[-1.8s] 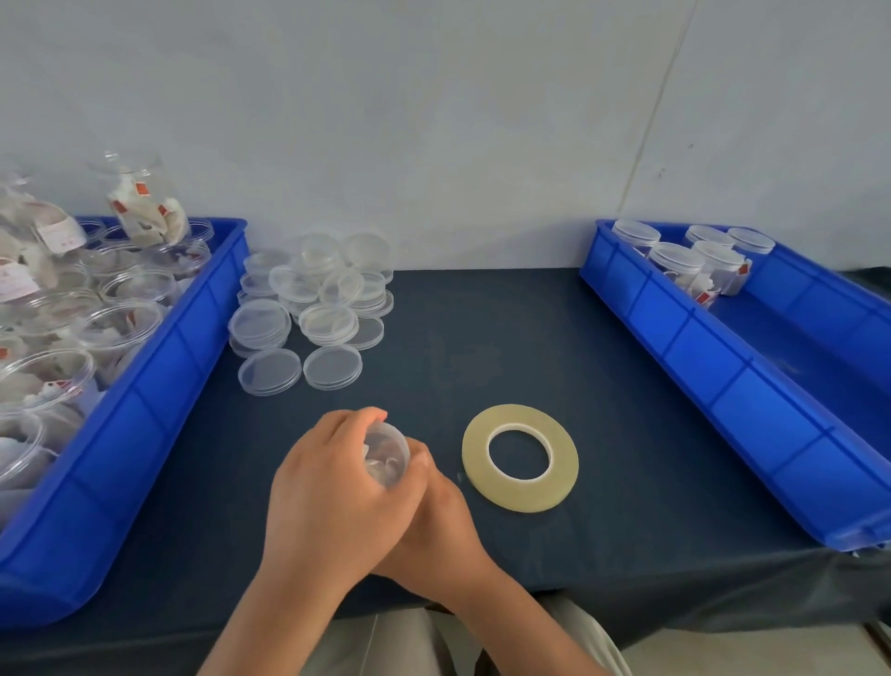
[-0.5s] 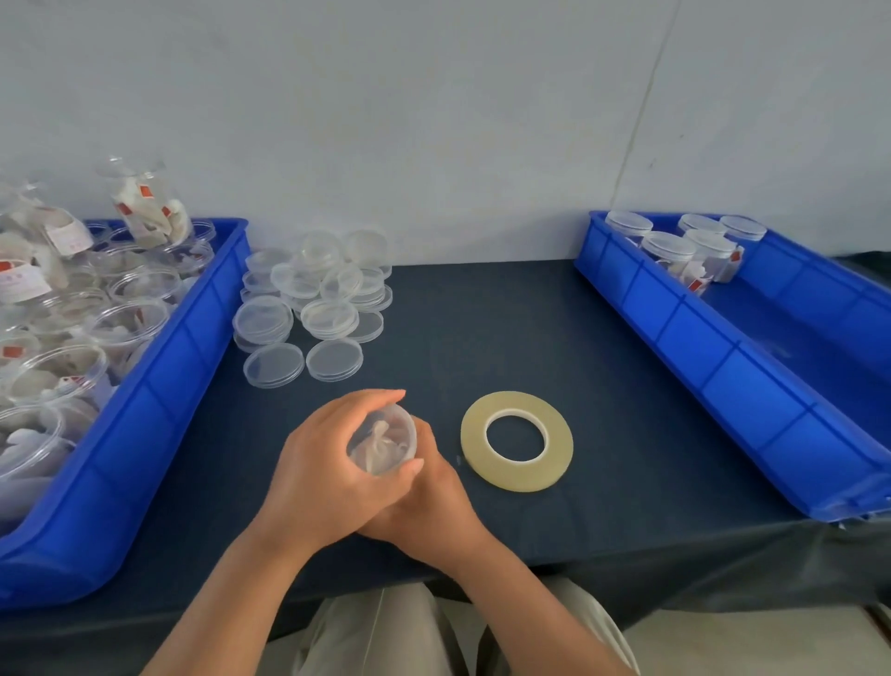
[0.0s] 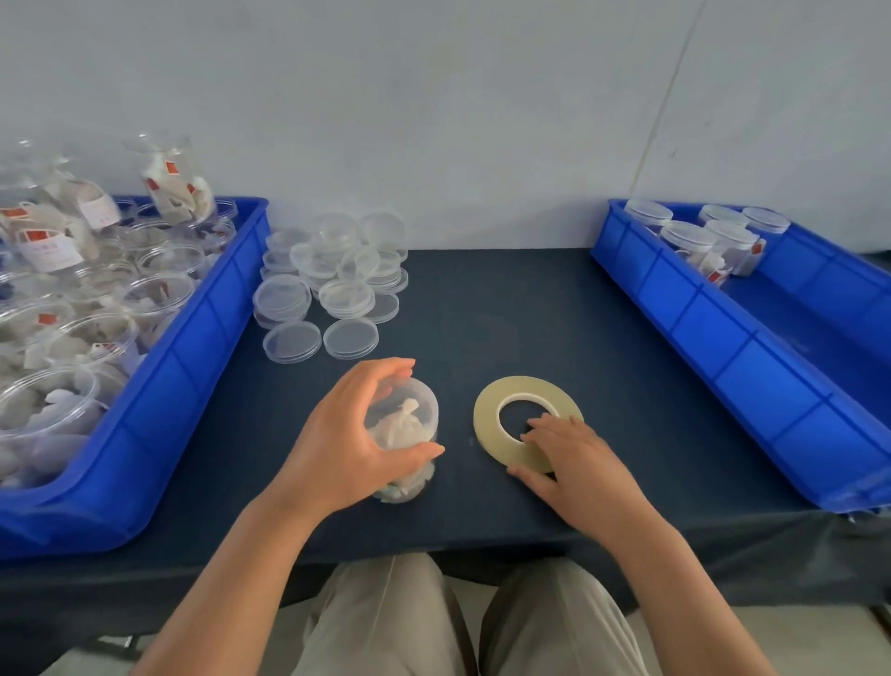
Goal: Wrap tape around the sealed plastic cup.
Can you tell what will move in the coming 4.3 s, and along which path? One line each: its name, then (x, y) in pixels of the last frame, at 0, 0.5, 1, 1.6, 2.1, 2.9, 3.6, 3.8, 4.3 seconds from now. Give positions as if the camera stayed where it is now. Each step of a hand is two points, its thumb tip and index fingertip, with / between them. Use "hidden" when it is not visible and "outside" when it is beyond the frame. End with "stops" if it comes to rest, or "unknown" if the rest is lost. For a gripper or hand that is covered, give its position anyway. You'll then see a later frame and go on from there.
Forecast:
clear plastic cup of tea bags: (402, 446) (409, 435) (395, 429) (395, 429) (395, 429) (406, 449) (401, 453) (393, 465) (381, 486)
round clear plastic lid: (398, 411) (402, 401) (396, 398) (396, 398) (396, 398) (412, 392) (408, 393) (402, 402) (392, 409)
yellowish tape roll: (528, 422) (526, 419) (505, 450) (488, 571) (525, 439) (472, 417) (471, 422) (482, 435) hidden
left hand: (435, 454)/(414, 368) (446, 460)/(431, 359) (463, 424)/(467, 419) (472, 459)/(476, 459) (415, 453)/(368, 408) (414, 412)/(394, 369) (433, 409)/(392, 373) (419, 415)/(393, 384) (375, 414)/(392, 409)
right hand: (508, 466)/(519, 433) (533, 444)/(530, 453) (508, 495)/(503, 480) (478, 501)/(455, 461) (493, 461)/(482, 471) (450, 411)/(449, 436) (445, 411)/(446, 432) (441, 421)/(436, 435) (480, 422)/(459, 421)

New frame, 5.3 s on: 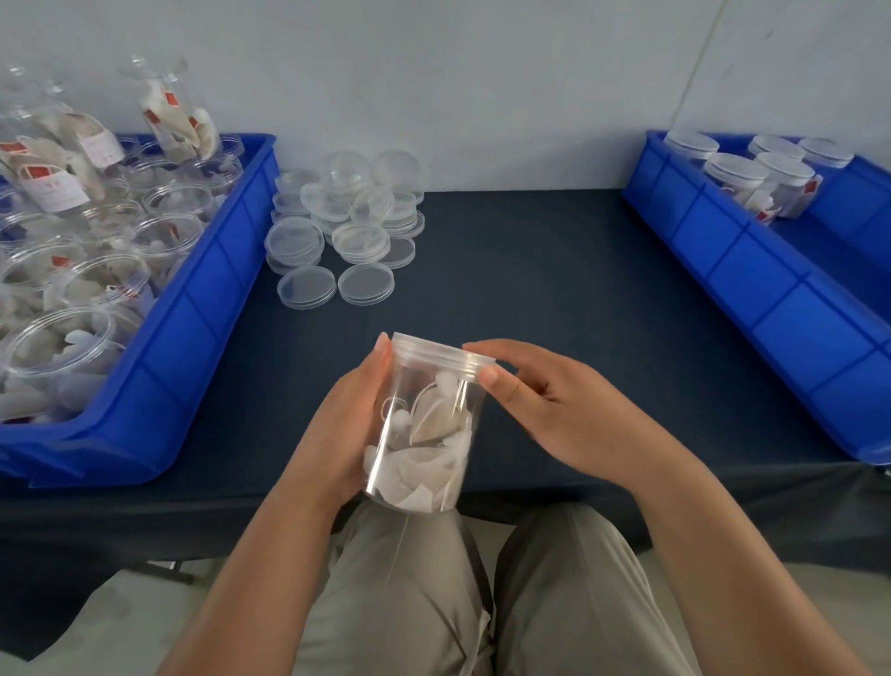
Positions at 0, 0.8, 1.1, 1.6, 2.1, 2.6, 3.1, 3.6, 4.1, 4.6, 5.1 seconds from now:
clear plastic cup of tea bags: (427, 428) (423, 433) (418, 439) (435, 441) (437, 440) (440, 443) (436, 459) (436, 444) (439, 418) (413, 431) (404, 443)
round clear plastic lid: (443, 354) (431, 360) (430, 359) (454, 365) (441, 371) (447, 367) (451, 375) (463, 371) (448, 367) (419, 359) (406, 358)
yellowish tape roll: hidden (500, 393) (524, 370) (518, 381) (512, 391) (533, 377) (527, 386) (520, 394) (514, 403) (516, 383) (519, 362)
left hand: (392, 336)/(437, 359) (429, 360)/(427, 348) (411, 355)/(426, 382) (413, 342)/(453, 359) (474, 369)/(430, 321) (432, 340)/(441, 329) (414, 340)/(461, 364) (409, 339)/(445, 346) (493, 422)/(438, 335) (434, 371)/(407, 330) (388, 349)/(421, 349)
right hand: (486, 365)/(460, 345) (500, 391)/(487, 368) (510, 368)/(499, 362) (491, 370)/(463, 367) (483, 380)/(469, 363) (524, 380)/(508, 365) (490, 385)/(466, 355) (487, 389)/(452, 373) (459, 398)/(451, 363) (482, 402)/(460, 390) (505, 375)/(485, 377)

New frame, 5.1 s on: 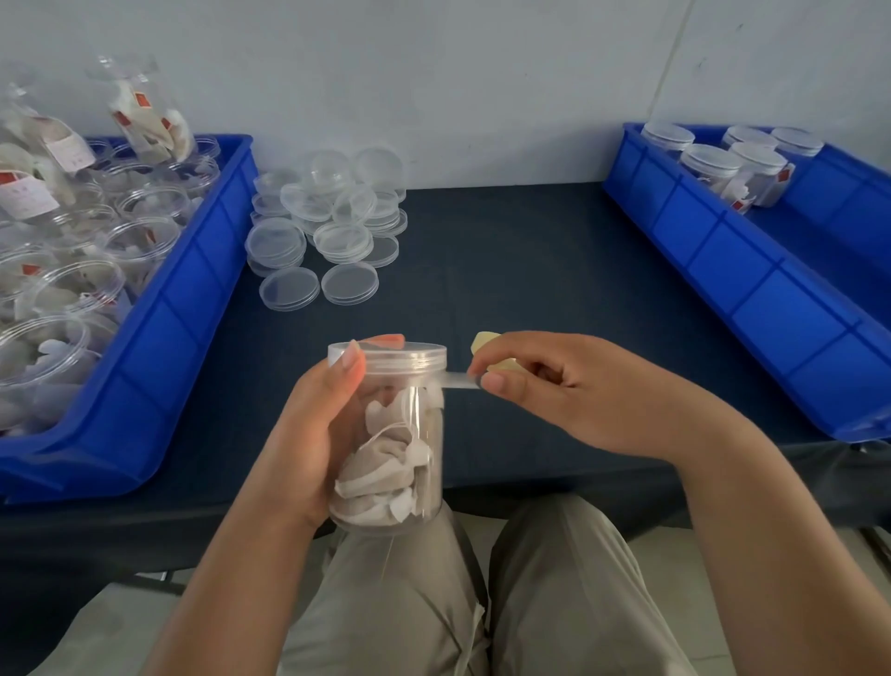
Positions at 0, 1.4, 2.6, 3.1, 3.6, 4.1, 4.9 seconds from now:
clear plastic cup of tea bags: (388, 440) (403, 429) (369, 416) (386, 410) (402, 413) (424, 430) (426, 443)
round clear plastic lid: (388, 355) (405, 368) (367, 352) (377, 337) (386, 346) (407, 355) (416, 363)
yellowish tape roll: (501, 355) (495, 384) (505, 346) (536, 346) (506, 359) stops
left hand: (369, 346)/(404, 346) (446, 397)/(405, 343) (418, 368)/(353, 329) (424, 364)/(376, 313) (423, 364)/(383, 327) (420, 347)/(408, 332) (423, 343)/(420, 341)
right hand: (487, 368)/(469, 372) (461, 382)/(448, 389) (432, 339)/(431, 348) (488, 360)/(479, 341) (459, 381)/(470, 372) (427, 369)/(430, 329) (461, 347)/(432, 333)

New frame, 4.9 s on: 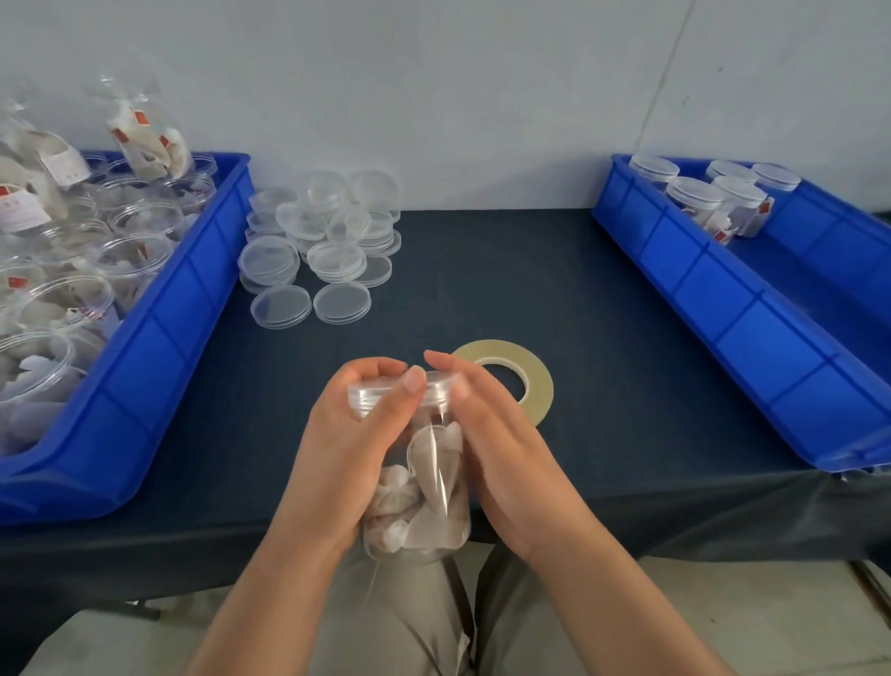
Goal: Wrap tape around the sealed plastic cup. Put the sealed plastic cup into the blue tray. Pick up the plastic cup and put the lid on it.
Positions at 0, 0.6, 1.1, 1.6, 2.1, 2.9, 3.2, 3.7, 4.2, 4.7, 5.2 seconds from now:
clear plastic cup of tea bags: (414, 471) (429, 469) (425, 453) (748, 114) (739, 171) (731, 221) stops
round clear plastic lid: (405, 390) (425, 382) (427, 393) (819, 65) (779, 138) (747, 197) stops
left hand: (412, 372)/(409, 367) (418, 366)/(423, 348) (400, 386)/(413, 353) (377, 355)/(382, 344) unknown
right hand: (450, 375)/(422, 359) (471, 381)/(440, 343) (435, 438)/(447, 344) (745, 118)/(745, 134) unknown

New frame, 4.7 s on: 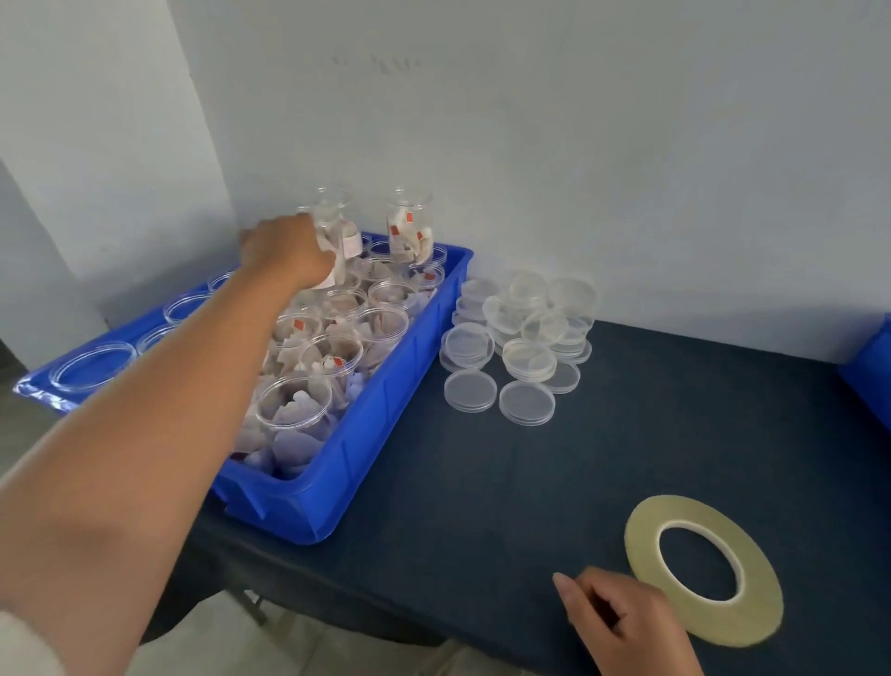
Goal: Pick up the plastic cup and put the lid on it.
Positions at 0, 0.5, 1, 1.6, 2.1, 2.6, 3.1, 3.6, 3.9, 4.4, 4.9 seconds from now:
clear plastic cup of tea bags: (320, 251) (317, 249) (414, 239) (608, 553) (599, 545) (603, 562) (612, 569) (609, 580) (613, 577) (604, 593) (611, 589)
round clear plastic lid: (471, 390) (471, 390) (471, 390) (471, 390) (470, 389) (589, 480) (602, 517) (615, 532) (610, 545) (599, 550) (603, 541)
left hand: (319, 252)/(300, 237) (330, 264)/(306, 218) (438, 228)/(393, 216) (542, 424)/(546, 411) (494, 403)/(466, 368) (642, 507)/(624, 437) (688, 568)/(630, 524) (622, 601)/(649, 475) (723, 645)/(627, 476) (662, 608)/(647, 539) (661, 570)/(635, 498)
right hand: (556, 589)/(594, 636) (553, 587)/(595, 632) (553, 588)/(569, 606) (557, 609)/(615, 511) (541, 609)/(599, 505) (538, 610)/(599, 515) (567, 586)/(576, 544) (560, 601)/(596, 518) (554, 584)/(583, 516) (545, 622)/(584, 527) (554, 613)/(592, 535)

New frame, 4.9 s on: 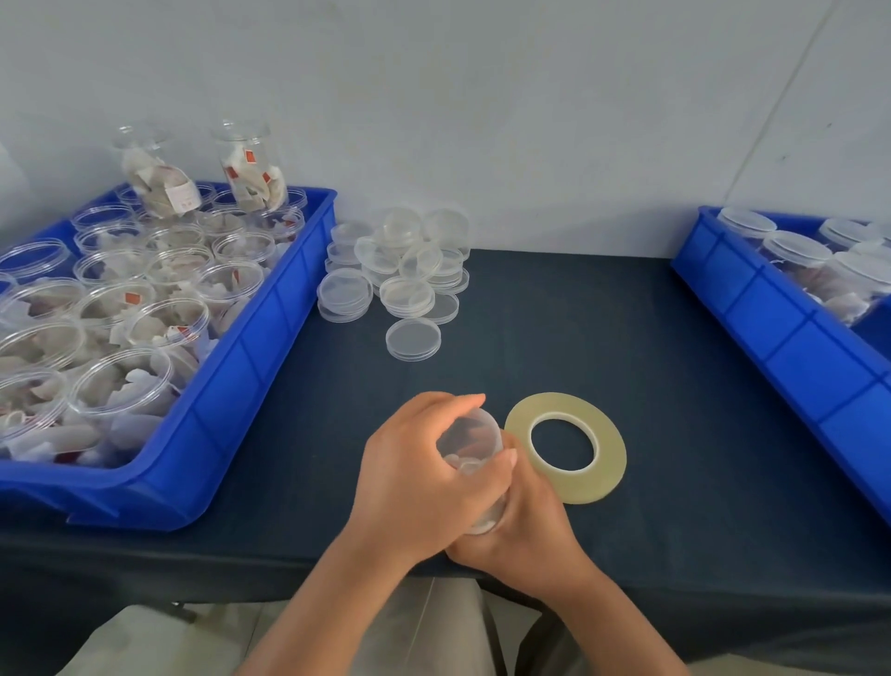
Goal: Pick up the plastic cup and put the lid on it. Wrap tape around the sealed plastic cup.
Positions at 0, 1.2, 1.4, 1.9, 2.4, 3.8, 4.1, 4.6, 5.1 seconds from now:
yellowish tape roll: (564, 447) (569, 448) (580, 456) (581, 516) (569, 534) (554, 500) (559, 478) (545, 456) (536, 444)
clear plastic cup of tea bags: (475, 484) (452, 447) (457, 432) (455, 443) (455, 443) (455, 443) (455, 443) (454, 446) (457, 478)
round clear plastic lid: (462, 443) (454, 409) (456, 398) (454, 406) (454, 406) (454, 406) (454, 406) (456, 394) (466, 413)
left hand: (509, 455)/(490, 399) (486, 463)/(446, 346) (483, 464)/(444, 352) (546, 513)/(546, 477) (498, 511)/(509, 509) (475, 457)/(482, 467) (475, 455)/(484, 450) (474, 424)/(430, 371) (477, 420)/(454, 393)
right hand: (435, 519)/(463, 443) (542, 486)/(553, 458) (572, 484)/(581, 481) (557, 580)/(577, 557) (505, 587)/(543, 571) (544, 511)/(508, 509) (551, 486)/(529, 504) (522, 455)/(525, 482) (508, 434)/(513, 467)

